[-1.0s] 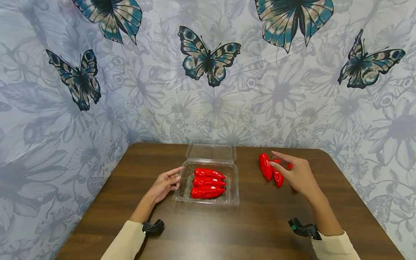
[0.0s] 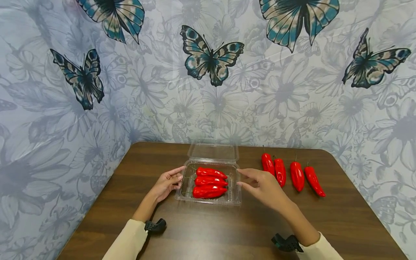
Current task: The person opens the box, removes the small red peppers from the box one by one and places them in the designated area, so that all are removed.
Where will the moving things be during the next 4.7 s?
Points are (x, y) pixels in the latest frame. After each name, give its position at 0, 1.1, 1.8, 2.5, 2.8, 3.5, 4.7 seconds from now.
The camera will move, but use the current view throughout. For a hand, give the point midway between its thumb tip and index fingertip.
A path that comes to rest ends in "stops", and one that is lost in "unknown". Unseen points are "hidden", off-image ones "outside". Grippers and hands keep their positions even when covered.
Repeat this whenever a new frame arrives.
small red pepper: (209, 192) (209, 192) (206, 191) (206, 193) (206, 193) (207, 192) (208, 183)
right hand: (237, 180) (210, 189) (209, 191) (210, 194) (209, 194) (210, 192) (210, 184)

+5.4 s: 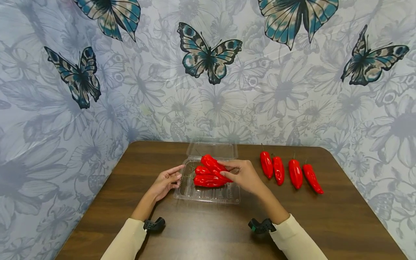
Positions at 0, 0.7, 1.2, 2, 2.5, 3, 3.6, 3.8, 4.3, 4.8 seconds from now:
small red pepper: (216, 168) (246, 159) (265, 151) (297, 150) (311, 154) (317, 159) (324, 167) (325, 169) (326, 174) (325, 177)
right hand: (219, 170) (249, 159) (270, 153) (303, 150) (317, 154) (323, 159) (327, 167) (331, 170) (331, 174) (329, 178)

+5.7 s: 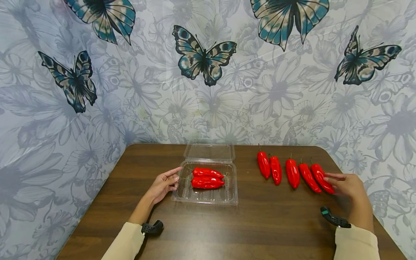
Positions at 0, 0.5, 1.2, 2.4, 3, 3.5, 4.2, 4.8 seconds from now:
right hand: (328, 178) (332, 175) (320, 158) (265, 154) (232, 171) (213, 180) (205, 182) (203, 186)

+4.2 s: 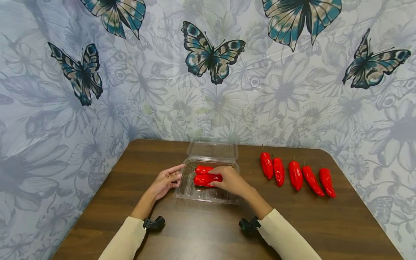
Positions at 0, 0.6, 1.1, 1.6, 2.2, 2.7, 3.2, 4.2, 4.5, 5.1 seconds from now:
small red pepper: (209, 181) (208, 183) (207, 184) (209, 183) (216, 179) (229, 180) (245, 185) (270, 195) (272, 197) (274, 199)
right hand: (209, 180) (206, 184) (206, 185) (208, 183) (216, 180) (228, 180) (244, 185) (271, 194) (273, 195) (275, 196)

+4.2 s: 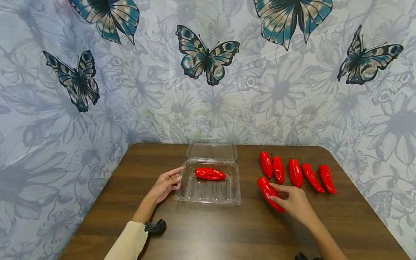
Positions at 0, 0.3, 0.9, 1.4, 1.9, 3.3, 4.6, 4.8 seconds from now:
right hand: (271, 193) (273, 194) (274, 195) (274, 196) (277, 196) (241, 173) (213, 174) (212, 174)

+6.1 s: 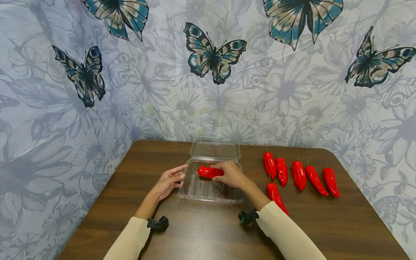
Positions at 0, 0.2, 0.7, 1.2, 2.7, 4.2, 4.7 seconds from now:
small red pepper: (211, 173) (211, 175) (210, 178) (211, 178) (221, 170) (246, 173) (257, 174)
right hand: (211, 175) (212, 174) (210, 179) (210, 179) (220, 171) (247, 174) (258, 175)

